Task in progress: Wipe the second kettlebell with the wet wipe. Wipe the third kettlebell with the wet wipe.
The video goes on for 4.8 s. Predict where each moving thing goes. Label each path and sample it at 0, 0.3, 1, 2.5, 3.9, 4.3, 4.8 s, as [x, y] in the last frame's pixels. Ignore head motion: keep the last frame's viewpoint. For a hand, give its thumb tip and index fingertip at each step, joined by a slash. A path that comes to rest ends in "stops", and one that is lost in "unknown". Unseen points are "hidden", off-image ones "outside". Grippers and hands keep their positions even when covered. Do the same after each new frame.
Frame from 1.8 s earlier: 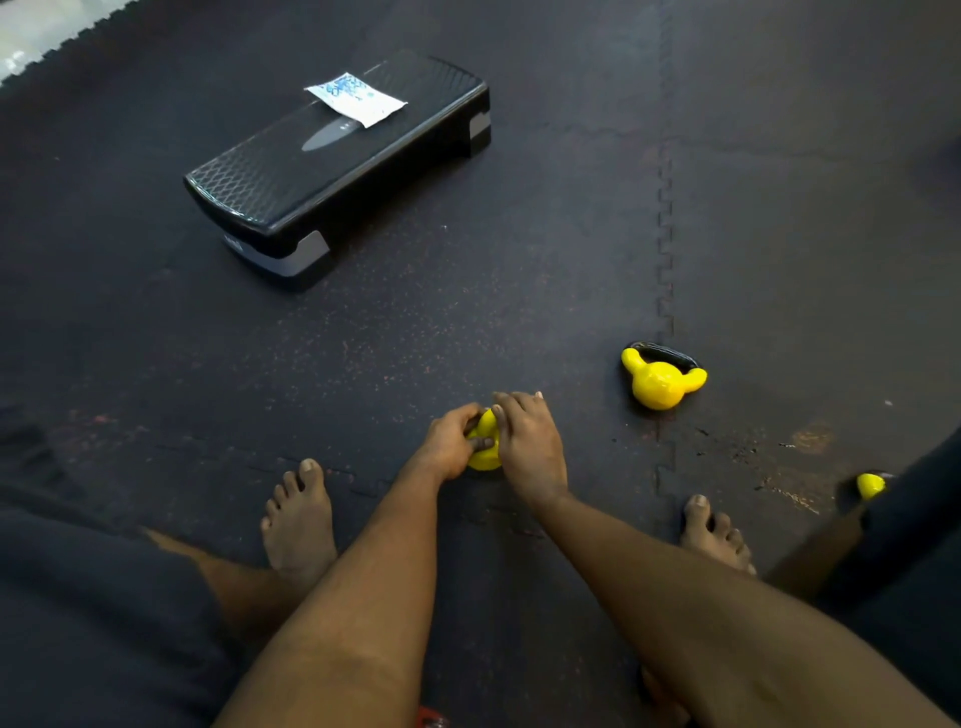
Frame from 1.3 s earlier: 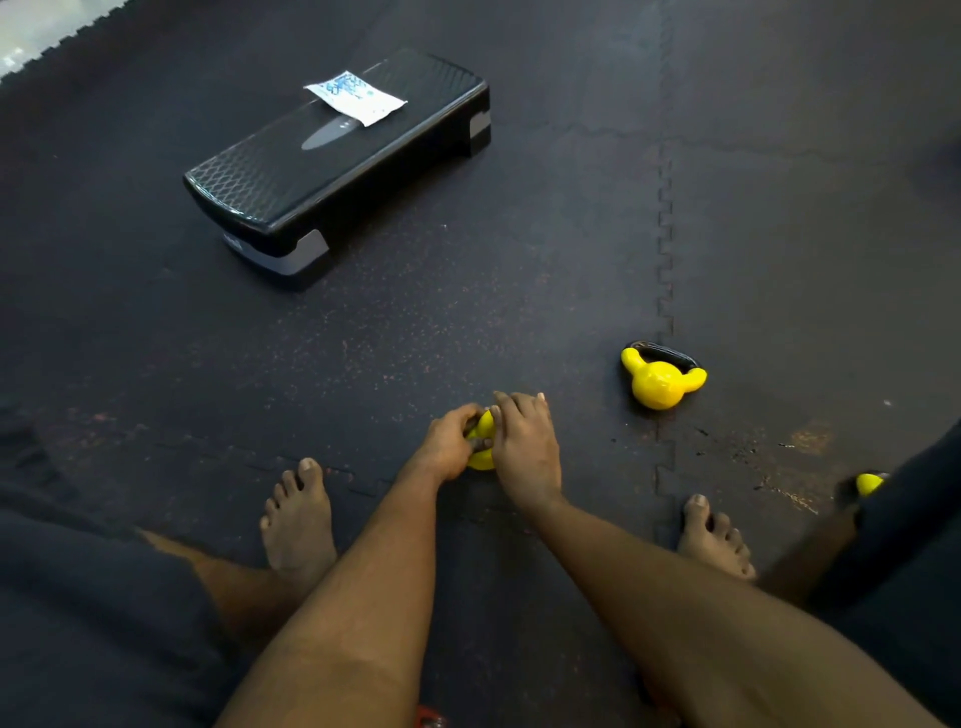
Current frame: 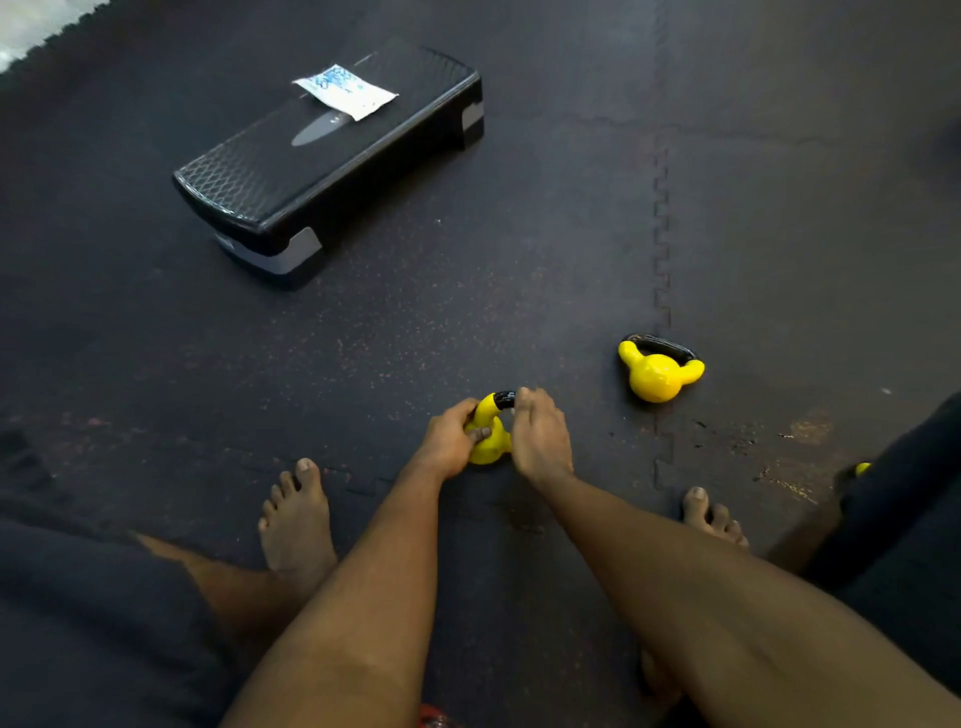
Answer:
yellow kettlebell with black handle: [491, 429] [487, 426] [485, 422] [485, 418] [502, 423] [538, 377] [563, 366]
white wet wipe: hidden [517, 391] [511, 384] [514, 389] [543, 419] [581, 416] [596, 363]
left hand: [486, 434]/[487, 418] [485, 430]/[486, 414] [484, 426]/[485, 411] [482, 424]/[480, 405] [503, 410]/[485, 402] [532, 348]/[516, 346] [559, 326]/[545, 337]
right hand: [529, 396]/[519, 408] [509, 388]/[515, 385] [504, 402]/[533, 374] [578, 356]/[532, 384] [552, 409]/[545, 407] [581, 394]/[591, 395] [589, 362]/[599, 353]

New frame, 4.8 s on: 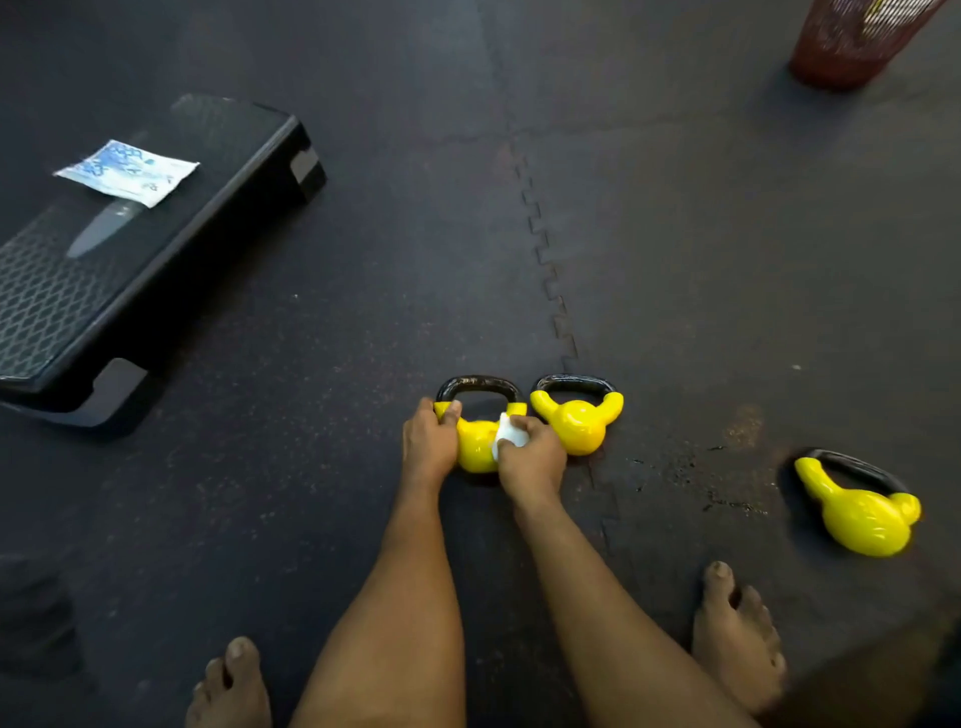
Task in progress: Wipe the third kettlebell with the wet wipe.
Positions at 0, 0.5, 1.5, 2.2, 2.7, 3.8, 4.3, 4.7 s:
yellow kettlebell with black handle: [479, 429] [481, 415] hidden [478, 409] stops
yellow kettlebell with black handle: [862, 507] [862, 507] [866, 507] [817, 459] [478, 501] [346, 605] [330, 602] [327, 600]
white wet wipe: [509, 434] [565, 443] [944, 527] [880, 481] [542, 475] [380, 538] [325, 560] [314, 560]
left hand: [457, 402]/[446, 416] [473, 402]/[464, 401] [836, 474]/[802, 463] [754, 438]/[753, 392] [439, 493]/[440, 445] [307, 563]/[310, 579] [284, 562]/[317, 565] [285, 559]/[319, 565]
right hand: [501, 437]/[510, 419] [559, 445]/[566, 421] [909, 516]/[950, 514] [831, 480]/[862, 459] [525, 494]/[528, 457] [386, 551]/[377, 506] [340, 570]/[326, 548] [340, 556]/[340, 560]

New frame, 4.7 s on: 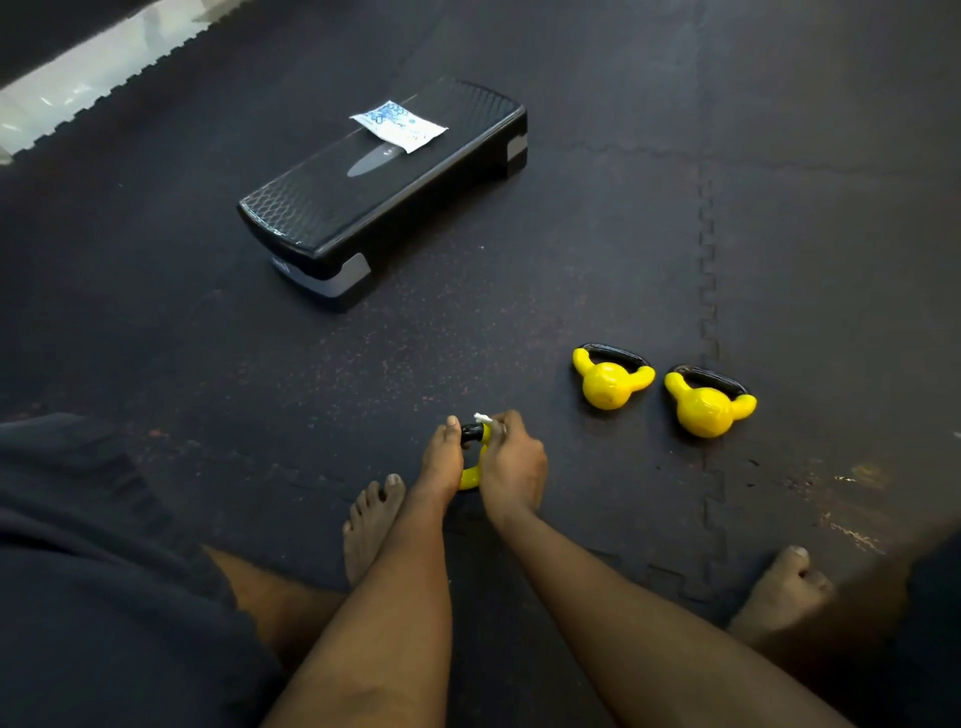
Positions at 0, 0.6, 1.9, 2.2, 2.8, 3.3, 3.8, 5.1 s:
white wet wipe: [483, 419] [513, 417] [487, 431] [477, 429] [499, 445] [472, 429] [475, 425] [485, 420]
left hand: [452, 419]/[471, 435] [463, 415]/[473, 413] [451, 426]/[471, 437] [453, 428]/[470, 434] [450, 426]/[470, 443] [451, 431]/[462, 439] stops
right hand: [504, 421]/[499, 427] [511, 412]/[517, 411] [496, 477]/[495, 430] [493, 479]/[483, 429] [504, 482]/[505, 438] [491, 432]/[474, 424] [486, 425]/[478, 433] [495, 446]/[495, 419]

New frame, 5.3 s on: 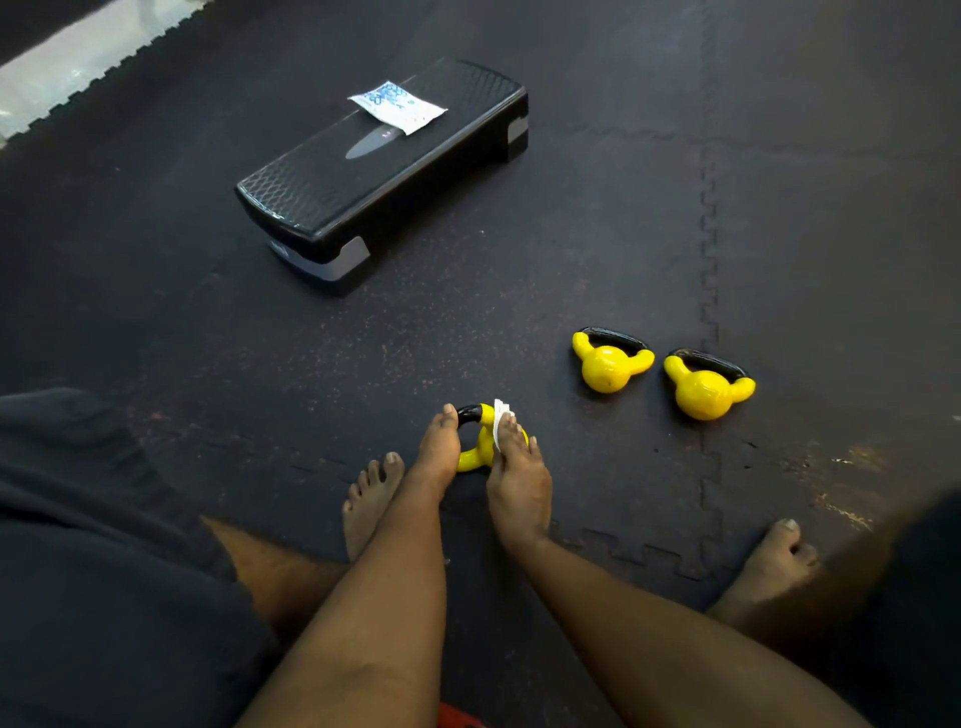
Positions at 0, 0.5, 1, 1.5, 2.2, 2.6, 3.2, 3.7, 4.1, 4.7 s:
yellow kettlebell with black handle: [482, 440] [481, 439] [491, 446] [472, 449] [492, 454] [498, 446] [515, 436] [535, 435] stops
white wet wipe: [502, 416] [498, 412] hidden hidden [485, 450] [497, 438] [530, 412] [559, 390] [549, 391] [542, 391]
left hand: [450, 405]/[458, 415] [449, 403]/[458, 414] [453, 418]/[454, 418] [455, 419]/[460, 420] [460, 422]/[469, 423] [477, 407]/[481, 414] [476, 406]/[494, 412] [522, 402]/[521, 426] stops
right hand: [502, 447]/[504, 414] [499, 439]/[503, 413] [498, 408]/[498, 419] [491, 418]/[485, 429] [482, 426]/[481, 442] [514, 403]/[499, 416] [553, 393]/[540, 405] [574, 397]/[570, 387] [553, 407]/[558, 387] [549, 411]/[549, 388]

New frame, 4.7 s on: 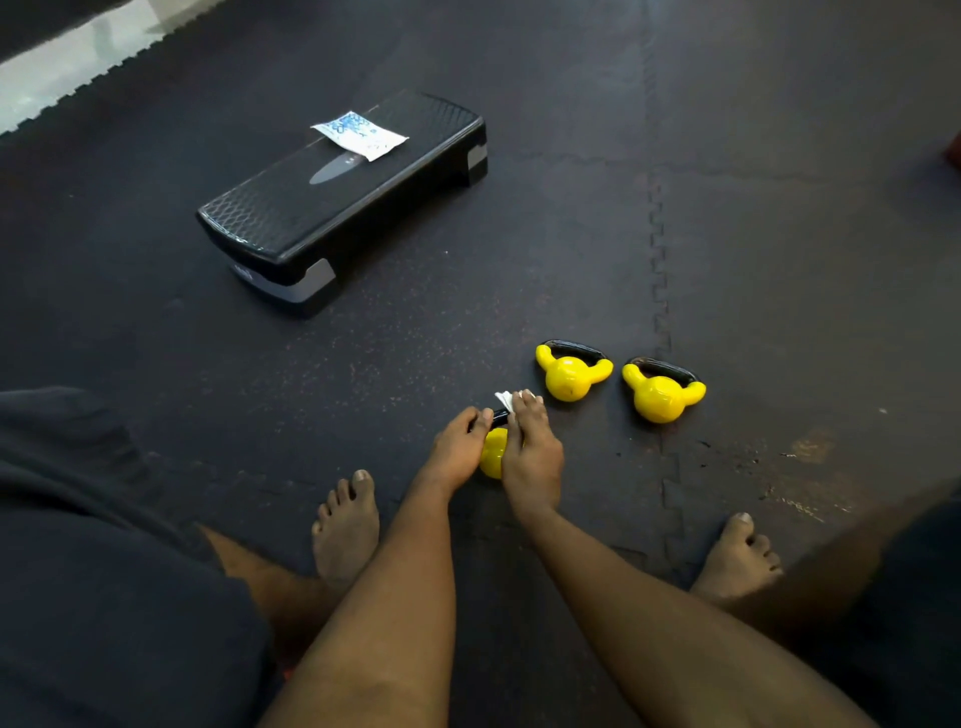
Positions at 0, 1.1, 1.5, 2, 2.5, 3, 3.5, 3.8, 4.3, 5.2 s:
yellow kettlebell with black handle: [497, 446] [501, 445] [502, 444] [502, 446] [498, 451] [499, 446] [502, 453] [485, 455] stops
white wet wipe: [506, 401] [528, 415] [524, 425] [518, 438] [513, 450] [511, 448] [536, 443] [535, 446] [517, 444] [481, 438]
left hand: [488, 411]/[489, 435] [489, 411]/[491, 438] [491, 417]/[488, 444] [496, 408]/[486, 423] [494, 415]/[486, 426] [494, 414]/[463, 415] [491, 417]/[487, 440] [467, 418]/[475, 438] [460, 421]/[475, 419] [460, 419]/[456, 433]
right hand: [514, 419]/[513, 398] [517, 441]/[533, 411] [524, 393]/[516, 409] [534, 410]/[524, 428] [515, 411]/[509, 431] [521, 411]/[511, 433] [558, 424]/[546, 439] [554, 424]/[540, 436] [500, 421]/[487, 427] [508, 411]/[487, 420]

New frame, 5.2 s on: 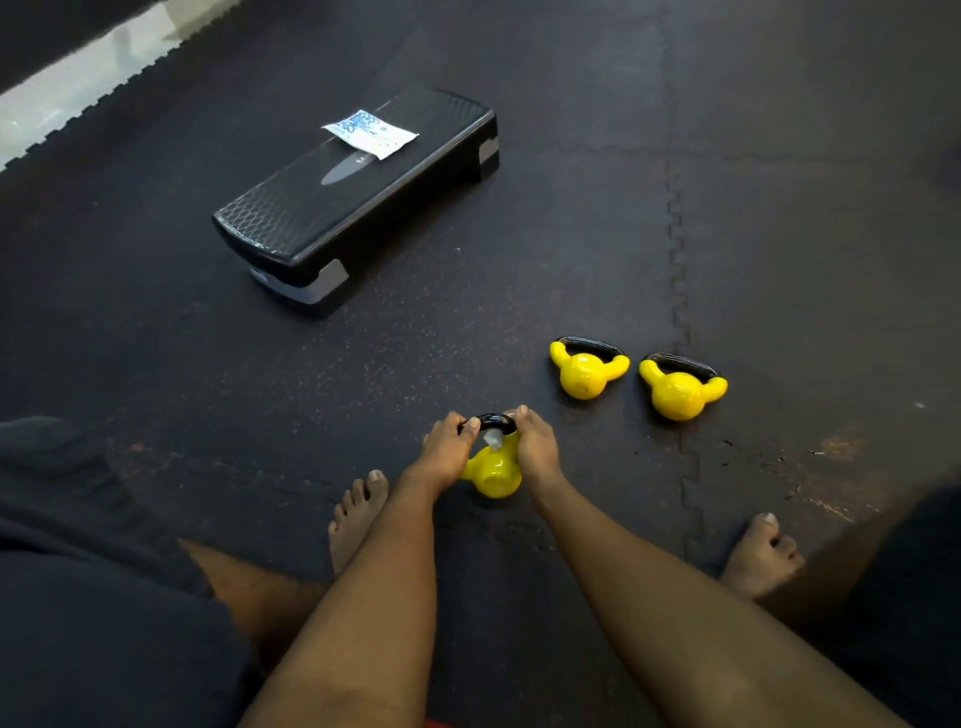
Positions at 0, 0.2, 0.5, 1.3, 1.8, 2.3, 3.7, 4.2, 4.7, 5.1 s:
white wet wipe: [494, 438] [510, 432] [503, 428] [511, 427] [515, 418] [517, 423] [507, 420] [507, 421] [509, 422] [518, 426]
right hand: [521, 410]/[500, 420] [515, 424]/[500, 419] [511, 418]/[503, 410] [505, 446]/[522, 415] [501, 421]/[511, 413] [500, 443]/[505, 427] [488, 431]/[494, 417] [491, 425]/[510, 417] [491, 425]/[501, 420] [504, 425]/[513, 419]

